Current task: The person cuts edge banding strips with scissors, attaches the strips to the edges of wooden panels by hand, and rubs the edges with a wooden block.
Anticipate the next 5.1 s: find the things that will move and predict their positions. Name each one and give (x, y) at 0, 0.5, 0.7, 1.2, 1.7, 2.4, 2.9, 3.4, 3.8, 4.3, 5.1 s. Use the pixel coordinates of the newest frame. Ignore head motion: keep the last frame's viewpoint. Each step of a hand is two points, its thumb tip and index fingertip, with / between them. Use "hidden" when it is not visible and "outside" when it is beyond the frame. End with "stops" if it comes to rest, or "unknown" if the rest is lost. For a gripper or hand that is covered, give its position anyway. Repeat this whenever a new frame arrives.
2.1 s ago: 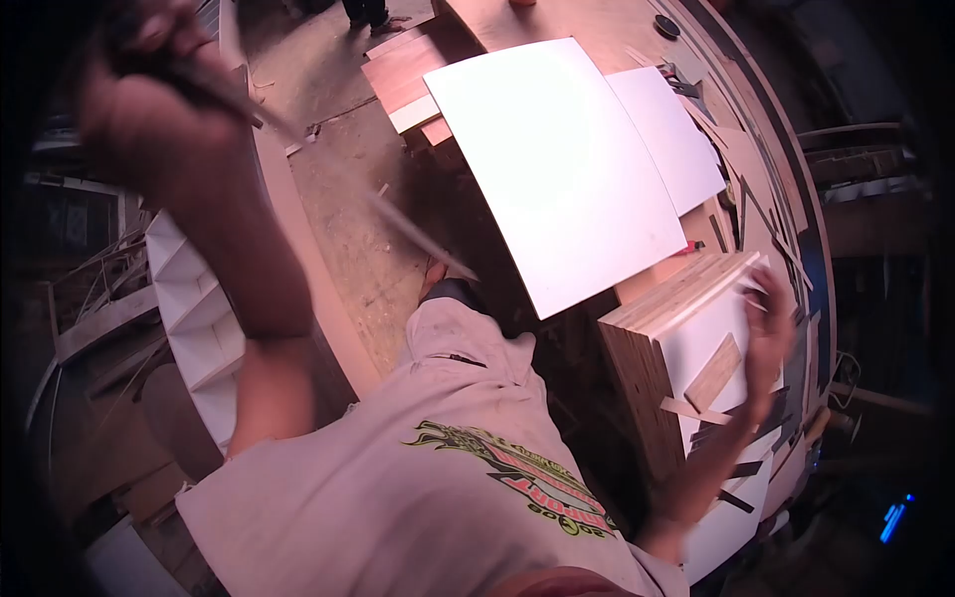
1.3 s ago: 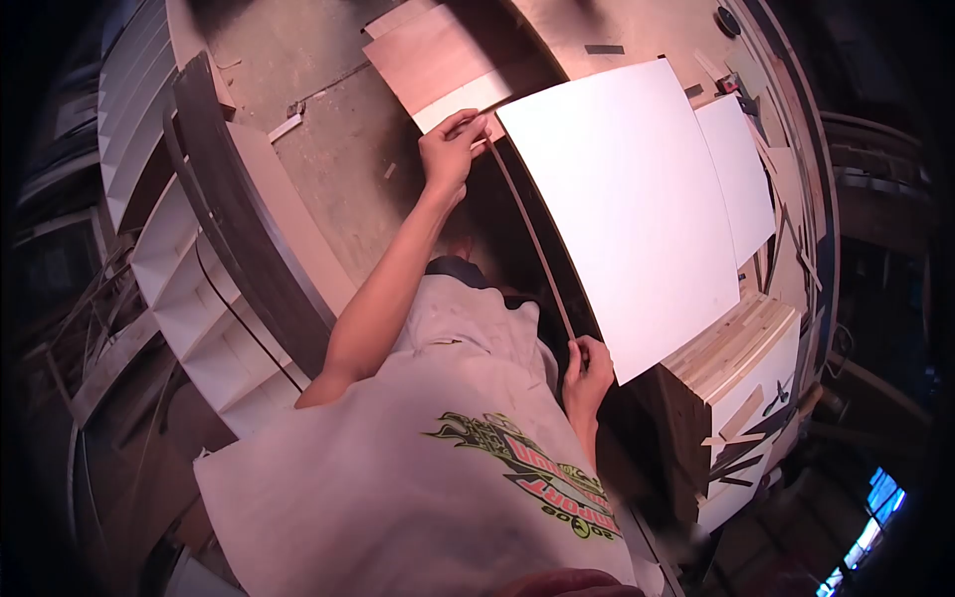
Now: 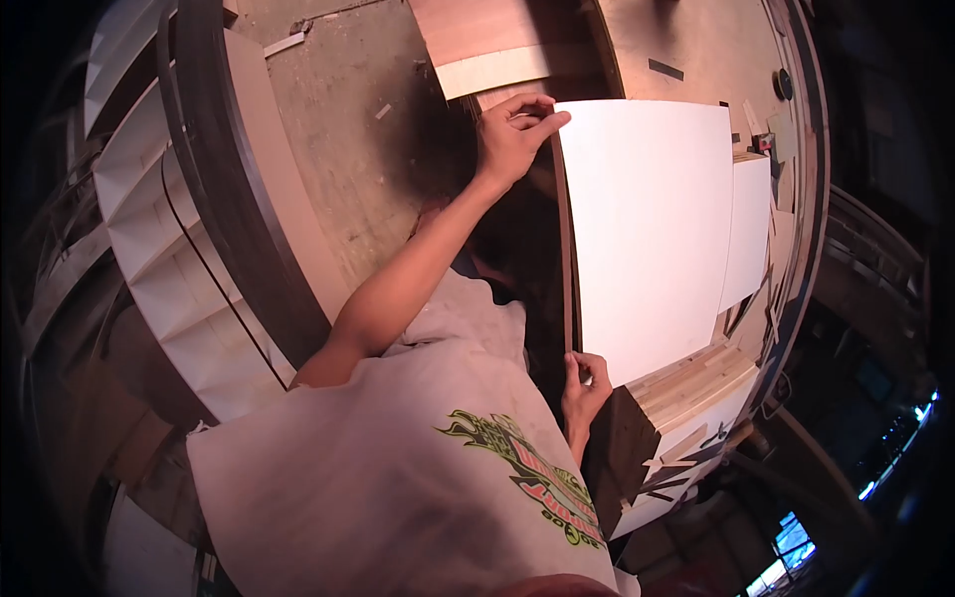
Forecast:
long edge banding strip: (567, 231) (570, 233) (572, 235) (568, 232) (570, 231) (578, 305) (586, 313) (583, 310) (587, 317) (580, 305) (578, 286)
wooden rubbing block: (683, 445) (683, 445) (683, 445) (683, 445) (683, 445) (683, 445) (683, 445) (683, 445) (683, 445) (683, 445) (716, 464)
left hand: (561, 119)/(553, 107) (557, 111)/(551, 99) (563, 116)/(546, 94) (571, 216)/(567, 204) (576, 221)/(572, 221) (573, 266)/(570, 251) (581, 373)/(574, 376) (577, 371)/(571, 371) (582, 390)/(582, 382) (579, 380)/(574, 370) (586, 284)/(575, 282)
right hand: (572, 356)/(576, 358) (573, 356)/(577, 356) (577, 354)/(582, 353) (576, 354)/(581, 353) (578, 352)/(584, 353) (594, 421)/(599, 419) (604, 447)/(606, 445) (607, 449)/(608, 447) (611, 450)/(613, 447) (654, 481)/(660, 480) (726, 459)/(739, 469)

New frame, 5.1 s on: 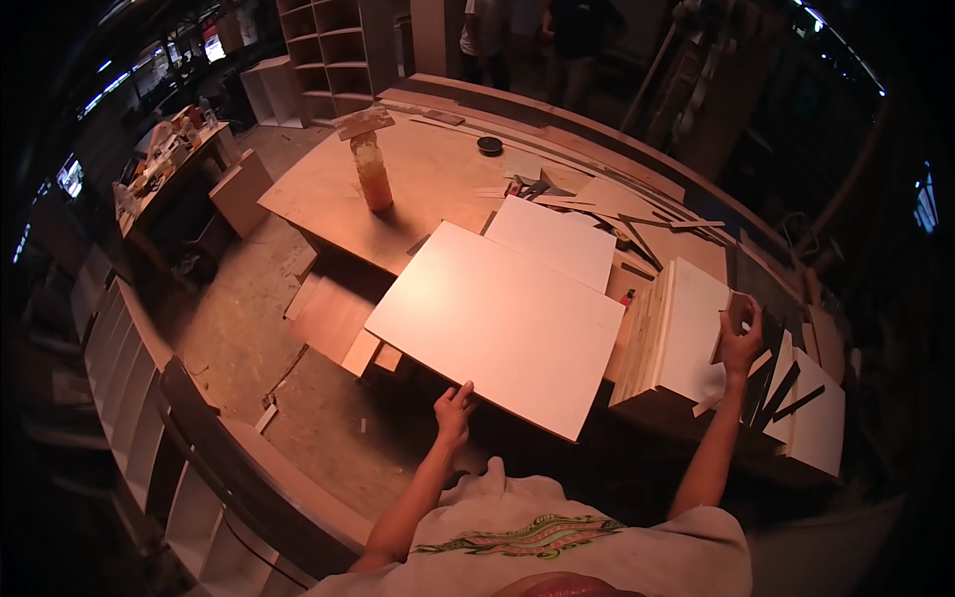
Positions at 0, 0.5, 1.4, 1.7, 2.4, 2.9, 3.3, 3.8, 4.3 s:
wooden rubbing block: (730, 328) (721, 347) (503, 496) (505, 466) (501, 437) (406, 386) (316, 315) (431, 403) (572, 463)
left hand: (471, 384)/(467, 390) (393, 344)/(394, 345) (384, 242)/(386, 241) (540, 384)/(557, 381) (585, 437)/(584, 425) (589, 433)/(590, 425) (585, 431)/(585, 426) (584, 444)/(587, 431) (579, 429)/(586, 421)
right hand: (724, 314)/(747, 297) (739, 339)/(748, 315) (526, 501)/(530, 474) (523, 469)/(524, 458) (520, 431)/(513, 426) (400, 381)/(410, 385) (309, 322)/(320, 314) (445, 397)/(455, 401) (595, 457)/(594, 453)

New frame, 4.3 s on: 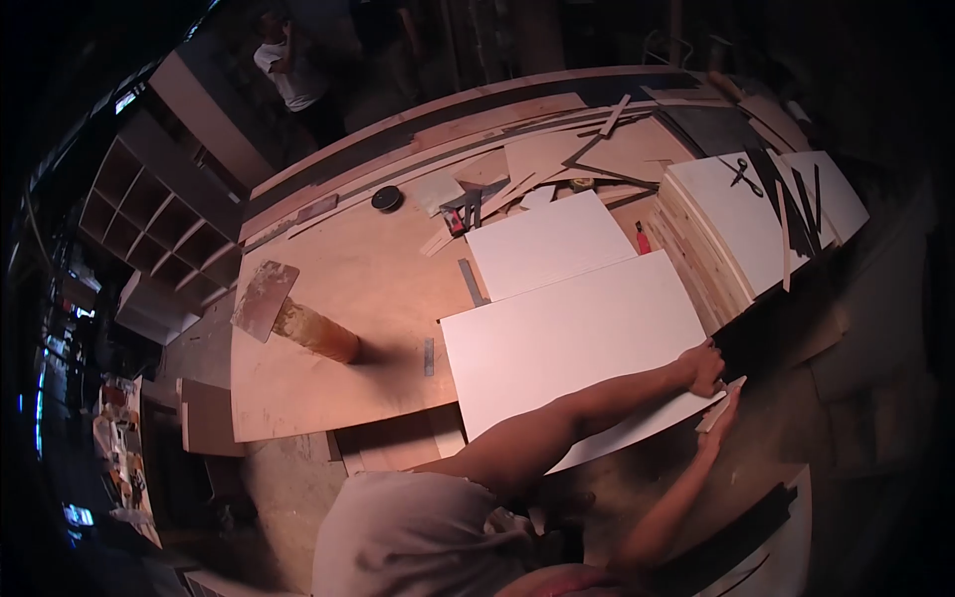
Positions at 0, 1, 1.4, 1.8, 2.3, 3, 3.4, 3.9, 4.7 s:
large white wooden panel: (575, 355) (575, 355) (575, 355) (575, 355) (585, 371) (589, 347) (569, 293) (593, 334) (592, 321)
wooden rubbing block: (721, 404) (752, 237) stops
left hand: (721, 384)/(716, 372) (494, 489)/(469, 489) (442, 440)/(424, 429) (463, 349)/(433, 321) (470, 304)/(438, 293) (475, 286)/(452, 310) (477, 359)/(468, 394) (543, 413)/(539, 455) (713, 308)/(700, 285)
right hand: (743, 390)/(731, 383) (742, 231)/(758, 212) (786, 320)/(796, 313) (715, 421)/(723, 417) (684, 417)/(668, 425) (643, 409)/(639, 402) (624, 240)/(639, 242) (608, 267)/(626, 244) (787, 269)/(786, 273)

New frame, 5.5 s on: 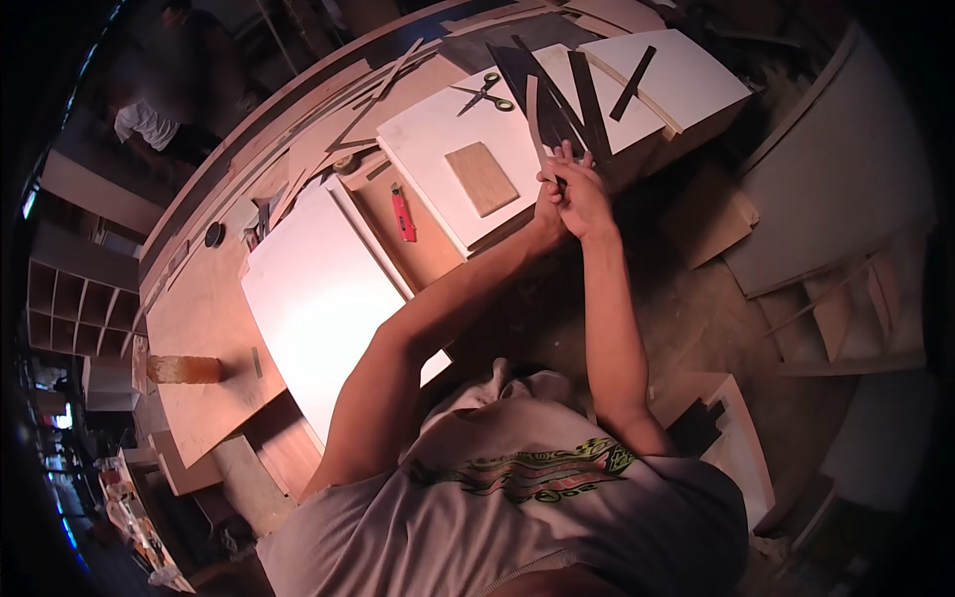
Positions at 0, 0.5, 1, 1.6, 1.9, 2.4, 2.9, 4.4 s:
shorter edge banding strip: (536, 127) (518, 122) (550, 42) (544, 5) outside (520, 34) (473, 93) (398, 415)
bunch of dark edge banding strips: (534, 101) (509, 105) (513, 100) (517, 75) (534, 89) (535, 107) (534, 103) (529, 114)
left hand: (590, 214)/(595, 182) (579, 205)/(573, 165) (573, 188)/(547, 156) (560, 163)/(551, 137) (536, 130)/(533, 113) (553, 144)/(534, 120) (545, 129)/(532, 129) (345, 448)/(349, 445)
right hand: (550, 160)/(545, 161) (538, 153)/(535, 150) outside outside outside unknown

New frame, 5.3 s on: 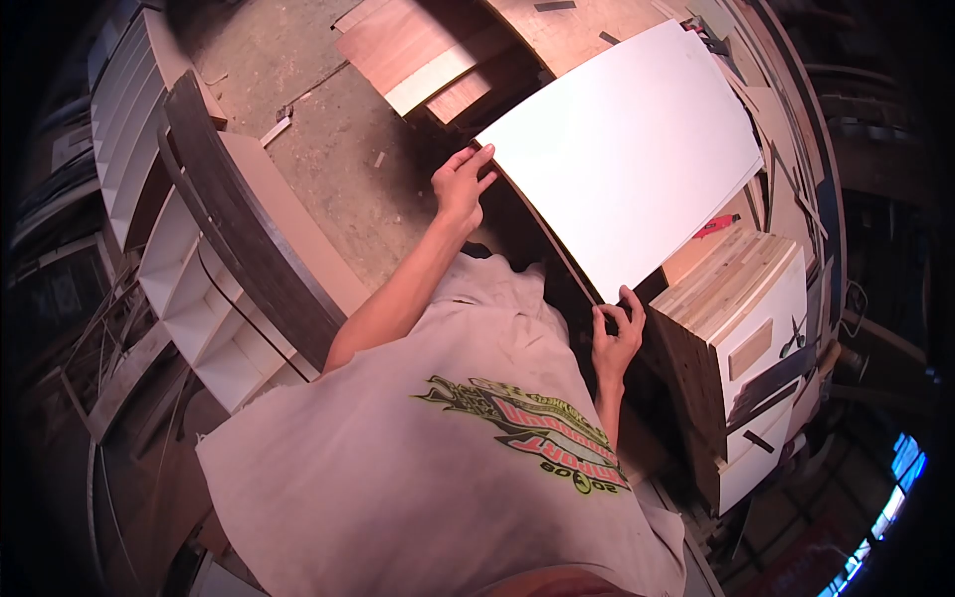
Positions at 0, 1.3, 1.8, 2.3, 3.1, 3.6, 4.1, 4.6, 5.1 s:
shorter edge banding strip: (540, 224) (541, 225) (544, 225) (551, 232) (556, 236) (550, 233) (537, 226) hidden hidden
wooden rubbing block: (751, 348) (751, 348) (751, 348) (751, 348) (751, 348) (751, 348) (751, 350) (744, 362) (607, 413)
left hand: (489, 147)/(483, 147) (478, 143)/(481, 145) (558, 237)/(556, 240) (562, 235)/(558, 237) (598, 289)/(594, 287) (564, 248)/(564, 236) (491, 158)/(469, 131) (478, 159)/(494, 147) (479, 153)/(480, 149)
right hand: (599, 310)/(603, 308) (602, 309)/(607, 306) (603, 310)/(609, 307) (606, 319)/(623, 297) (610, 316)/(617, 303) (748, 347)/(773, 334) (754, 341)/(769, 355) (756, 339)/(769, 357) (627, 444)/(653, 415)

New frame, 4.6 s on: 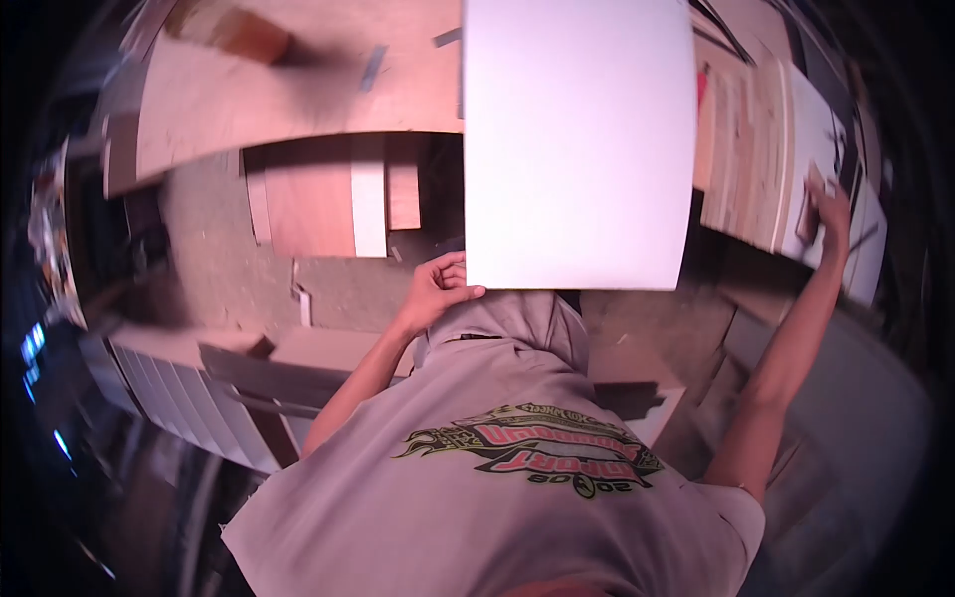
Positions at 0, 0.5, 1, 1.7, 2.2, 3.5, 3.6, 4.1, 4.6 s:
wooden rubbing block: (810, 206) (713, 396) (500, 391) (613, 310) (584, 307) (503, 285) (546, 287) (664, 300) (818, 220)
left hand: (480, 290)/(479, 258) (475, 285)/(471, 273) (480, 278)/(463, 269) (699, 278)/(699, 262) (685, 277)/(676, 250) (682, 274)/(673, 244) (683, 273)/(674, 246) (684, 277)/(673, 252) (639, 22)/outside
right hand: (808, 181)/(827, 181) (735, 429)/(752, 372) (536, 407)/(529, 373) (645, 317)/(634, 295) (614, 305)/(603, 292) (497, 294)/(519, 292) (547, 295)/(560, 287) (690, 298)/(692, 288) (818, 207)/(846, 222)

